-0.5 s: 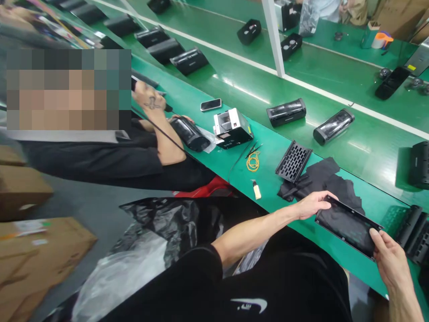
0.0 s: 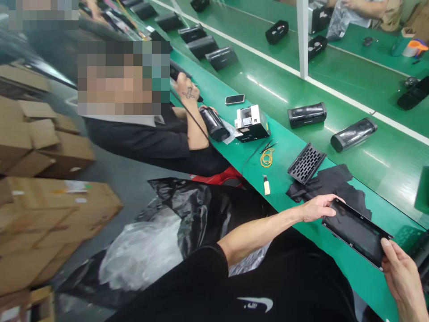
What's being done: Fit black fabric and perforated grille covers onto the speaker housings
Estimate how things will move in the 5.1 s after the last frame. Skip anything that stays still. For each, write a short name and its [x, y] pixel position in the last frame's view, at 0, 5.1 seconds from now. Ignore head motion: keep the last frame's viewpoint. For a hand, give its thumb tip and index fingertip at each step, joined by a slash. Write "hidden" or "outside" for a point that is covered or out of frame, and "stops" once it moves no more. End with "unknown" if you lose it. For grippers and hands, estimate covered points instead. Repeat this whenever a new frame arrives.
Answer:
black speaker housing: [353, 135] [397, 199]
left hand: [338, 218]/[346, 205] [368, 205]/[385, 195]

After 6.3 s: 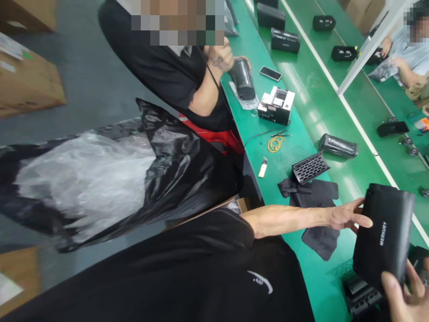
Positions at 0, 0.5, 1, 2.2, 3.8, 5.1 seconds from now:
black speaker housing: [386, 234] [381, 251] [378, 253] [314, 256] hidden [387, 227]
left hand: [373, 231]/[379, 210] [362, 228]/[395, 198] [347, 217]/[353, 223] [327, 224]/[320, 224] [314, 222]/[313, 226] [301, 231]/[299, 230]
right hand: [372, 259]/[424, 252] [369, 279]/[400, 277] [355, 257]/[373, 247] [337, 271]/[330, 264] [325, 239]/[322, 247] [385, 314]/outside

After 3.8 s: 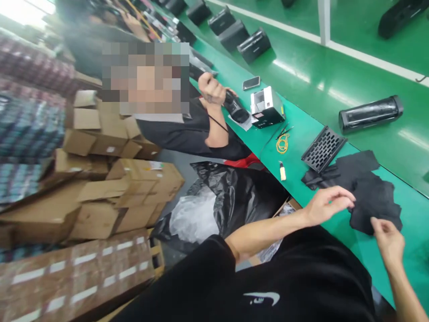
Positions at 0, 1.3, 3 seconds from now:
black speaker housing: [370, 115] [370, 115] [387, 122]
left hand: [346, 205]/[349, 208] [348, 211]/[347, 211] [376, 137]/[381, 113]
right hand: [378, 214]/[380, 223] outside unknown

